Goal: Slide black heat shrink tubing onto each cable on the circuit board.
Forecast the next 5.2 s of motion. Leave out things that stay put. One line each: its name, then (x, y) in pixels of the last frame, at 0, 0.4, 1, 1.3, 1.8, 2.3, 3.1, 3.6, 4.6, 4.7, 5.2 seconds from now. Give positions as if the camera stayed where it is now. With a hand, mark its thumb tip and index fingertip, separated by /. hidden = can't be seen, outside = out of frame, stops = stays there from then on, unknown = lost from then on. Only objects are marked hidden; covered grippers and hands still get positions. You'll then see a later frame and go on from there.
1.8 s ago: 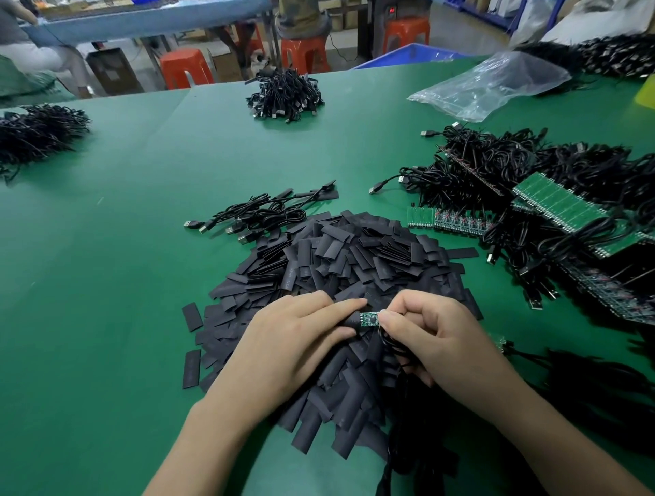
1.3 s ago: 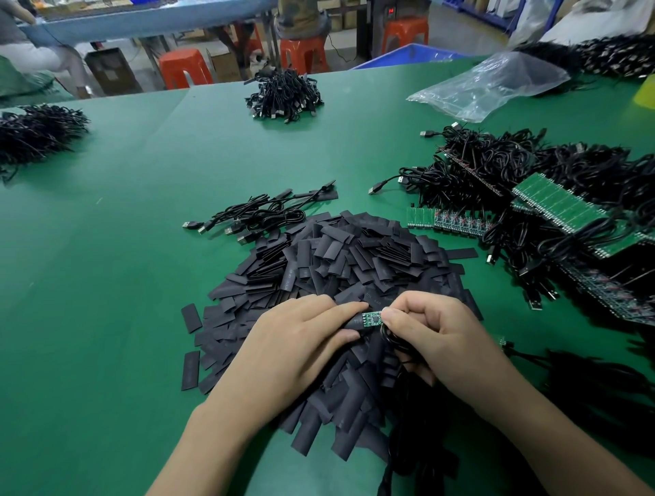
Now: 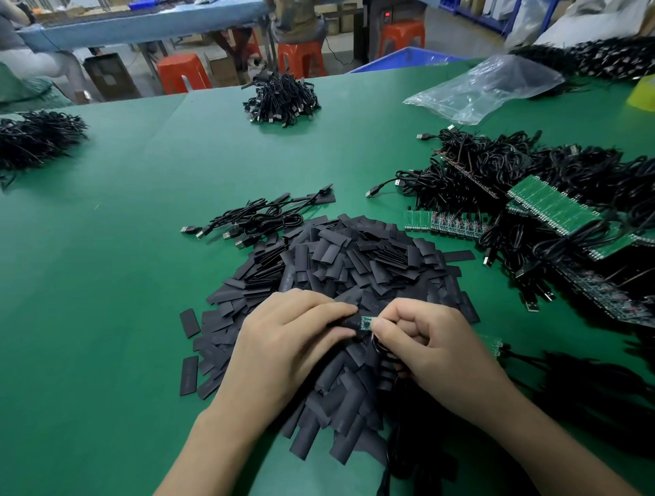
black USB cable with small circuit board: (383, 348) (386, 336) (382, 336) (376, 350) (380, 353) (374, 347) (371, 333) (365, 328) (366, 331) stops
black heat shrink sleeve: (349, 322) (349, 322) (350, 322) (353, 327) (356, 332) (354, 324) (355, 303) (347, 303) stops
left hand: (349, 323)/(346, 306) (351, 324)/(345, 306) (349, 324)/(343, 306) (352, 328)/(348, 309) (353, 333)/(350, 313) (351, 328)/(357, 301) (340, 305)/(334, 282) (325, 294)/(327, 281) (342, 306)/(335, 283) (345, 306)/(332, 290) (350, 311)/(330, 291)
right hand: (372, 321)/(386, 349) (366, 336)/(376, 332) (368, 331)/(373, 343) (371, 327)/(379, 354) (371, 329)/(377, 357) (369, 330)/(373, 340) (375, 315)/(373, 326) (379, 314)/(364, 305) (377, 314)/(366, 306) (379, 314)/(368, 306) (376, 315)/(368, 311)

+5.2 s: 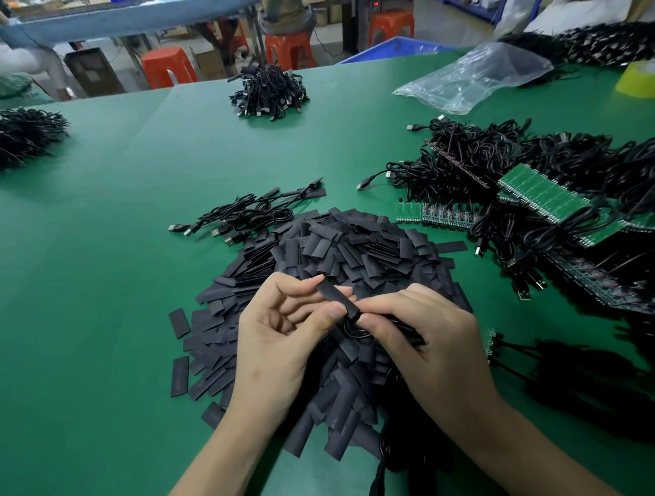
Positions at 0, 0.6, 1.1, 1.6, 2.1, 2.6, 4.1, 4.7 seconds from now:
black USB cable with small circuit board: (358, 328) (361, 325) (361, 331) (376, 325) (376, 300) (265, 174) (253, 199) (253, 199)
black heat shrink sleeve: (338, 299) (340, 295) (336, 301) (339, 302) (361, 265) (251, 120) hidden hidden
black USB cable with small circuit board: (422, 440) (422, 440) (422, 440) (422, 440) (422, 440) (422, 440) (415, 419) (405, 426)
black USB cable with small circuit board: (394, 437) (394, 437) (394, 437) (394, 437) (394, 437) (394, 437) (379, 408) (368, 421)
left hand: (340, 306)/(319, 287) (345, 306)/(331, 277) (331, 300)/(328, 271) (335, 306)/(334, 278) (364, 308)/(369, 260) (250, 142)/(250, 126) (364, 310)/(371, 310) (361, 309)/(369, 313)
right hand: (368, 309)/(360, 305) (371, 306)/(364, 297) (363, 314)/(359, 306) (360, 316)/(363, 307) (393, 301)/(392, 292) (457, 251)/(461, 240) (370, 302)/(372, 326) (369, 306)/(369, 327)

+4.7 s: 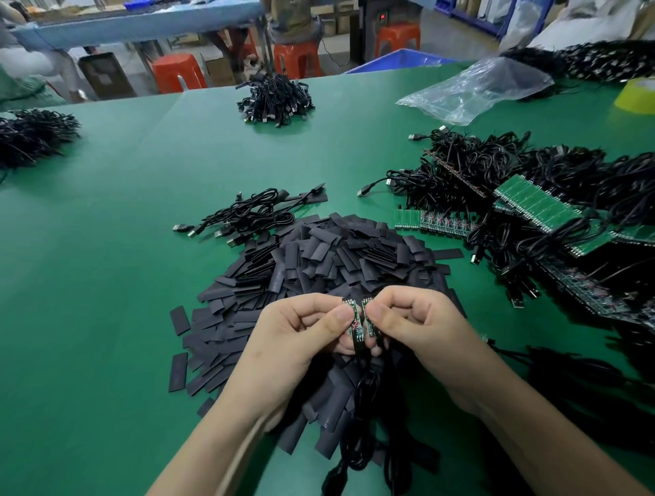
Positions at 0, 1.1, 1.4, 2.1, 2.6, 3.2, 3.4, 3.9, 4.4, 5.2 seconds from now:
black USB cable with small circuit board: (394, 424) (431, 399) (430, 403) (424, 400) (435, 410) (447, 420) (449, 422) (442, 415) (398, 329) (394, 331)
black heat shrink sleeve: hidden hidden (311, 310) (347, 320) (333, 305) (332, 313) (334, 324) (339, 323) (329, 321) (332, 323)
black USB cable with small circuit board: (359, 419) (399, 432) stops
left hand: (355, 310)/(363, 314) (332, 324)/(326, 295) (313, 311)/(321, 306) (366, 329)/(355, 299) (338, 314)/(339, 295) (338, 319)/(341, 300) (341, 329)/(345, 310) (348, 327)/(350, 309) (337, 326)/(340, 311) (341, 327)/(344, 309)
right hand: (363, 307)/(363, 328) (372, 293)/(368, 329) (362, 309)/(375, 333) (366, 307)/(365, 326) (372, 295)/(391, 338) (360, 314)/(395, 345) (361, 319)/(396, 347) (365, 314)/(369, 343) (357, 319)/(361, 341) (356, 321)/(356, 335)

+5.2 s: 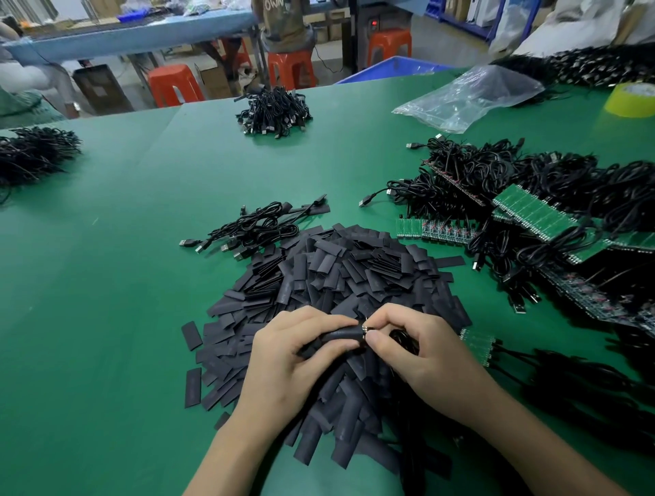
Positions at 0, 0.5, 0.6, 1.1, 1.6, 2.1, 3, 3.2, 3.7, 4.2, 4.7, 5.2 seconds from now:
black USB cable with small circuit board: (403, 341) (400, 338) (401, 337) (405, 335) (402, 337) (408, 335) (412, 335) (411, 336) (411, 330) (411, 332) (403, 336) (400, 336)
black heat shrink sleeve: (343, 334) (343, 333) (343, 327) (352, 312) (351, 312) (355, 312) (362, 338) (362, 339) (361, 335) (361, 334) (362, 340) (360, 340)
left hand: (352, 338)/(353, 321) (355, 337)/(354, 318) (352, 333)/(349, 307) (341, 321)/(328, 305) (336, 314)/(330, 297) (341, 317)/(337, 300) (365, 341)/(362, 324) (364, 339)/(362, 325) (364, 339)/(362, 322) (354, 329)/(360, 319) (364, 343)/(360, 337) (363, 345)/(355, 341)
right hand: (366, 332)/(366, 346) (365, 333)/(369, 348) (366, 330)/(367, 345) (370, 327)/(375, 345) (363, 328)/(377, 350) (367, 327)/(378, 348) (375, 334)/(378, 344) (375, 339)/(380, 344) (378, 321)/(376, 339) (375, 328)/(375, 334) (372, 329)/(368, 337) (368, 332)/(367, 339)

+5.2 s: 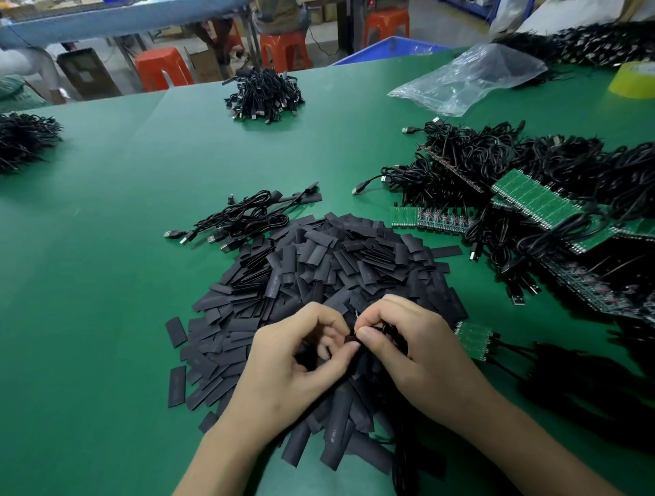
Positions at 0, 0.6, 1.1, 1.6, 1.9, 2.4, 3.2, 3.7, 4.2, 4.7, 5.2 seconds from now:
black USB cable with small circuit board: (392, 335) (408, 319) (407, 324) (409, 344) (414, 326) (275, 197) (256, 210) stops
black heat shrink sleeve: (349, 340) (356, 319) (353, 340) (371, 302) (408, 248) (305, 156) (287, 190) stops
black USB cable with small circuit board: (404, 441) (404, 441) (404, 441) (404, 441) (404, 441) (404, 441) (404, 441) (406, 439) (413, 401) (417, 416) (420, 412)
black heat shrink sleeve: hidden hidden hidden hidden hidden hidden hidden hidden (344, 341) (350, 320) (347, 312)
left hand: (354, 343)/(345, 339) (350, 343)/(351, 315) (354, 370)/(348, 343) (360, 313)/(356, 293) (418, 339)/(409, 343) (267, 187)/(261, 192) (448, 309)/(430, 311) (302, 275)/(312, 276) (344, 344)/(345, 324) (338, 322)/(348, 306) (344, 320)/(343, 294)
right hand: (359, 329)/(358, 336) (375, 306)/(372, 312) (368, 318)/(367, 326) (384, 302)/(382, 298) (411, 280)/(403, 264) (436, 267)/(415, 261) (483, 242)/(465, 253) (354, 343)/(376, 336) (390, 299)/(389, 307) (368, 320)/(357, 330) (395, 290)/(364, 325)

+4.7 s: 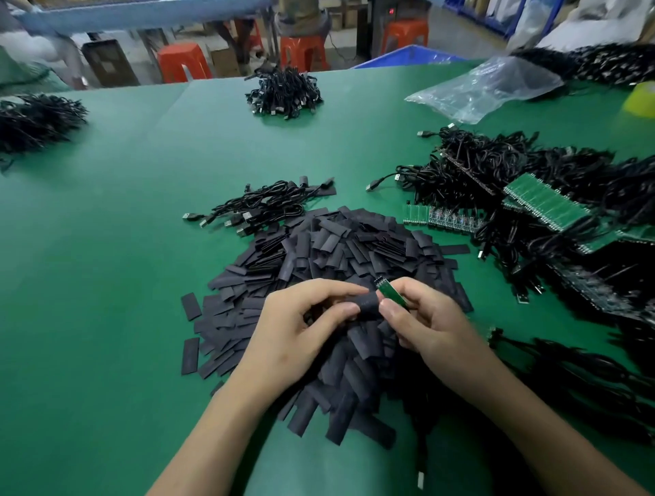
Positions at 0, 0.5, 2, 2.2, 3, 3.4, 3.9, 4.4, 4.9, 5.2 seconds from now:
black USB cable with small circuit board: (422, 394) (425, 391) (432, 405) (434, 407) (423, 390) stops
black heat shrink sleeve: (361, 304) (359, 295) (357, 309) (362, 317) (357, 313) (360, 313) (362, 314) (355, 311) (360, 314) (349, 304)
left hand: (350, 305)/(360, 290) (356, 303)/(356, 278) (352, 312)/(360, 289) (358, 318)/(367, 297) (361, 316)/(365, 298) (364, 315)/(366, 297) (368, 319)/(369, 299) (363, 316)/(366, 297) (369, 318)/(373, 297) (361, 309)/(358, 289)
right hand: (380, 303)/(368, 313) (407, 277)/(375, 308) (374, 318)/(382, 332) (373, 321)/(379, 333) (384, 310)/(386, 313) (389, 306)/(386, 311) (388, 305)/(386, 310) (385, 308)/(388, 309) (380, 312)/(383, 313) (383, 311)/(375, 303)

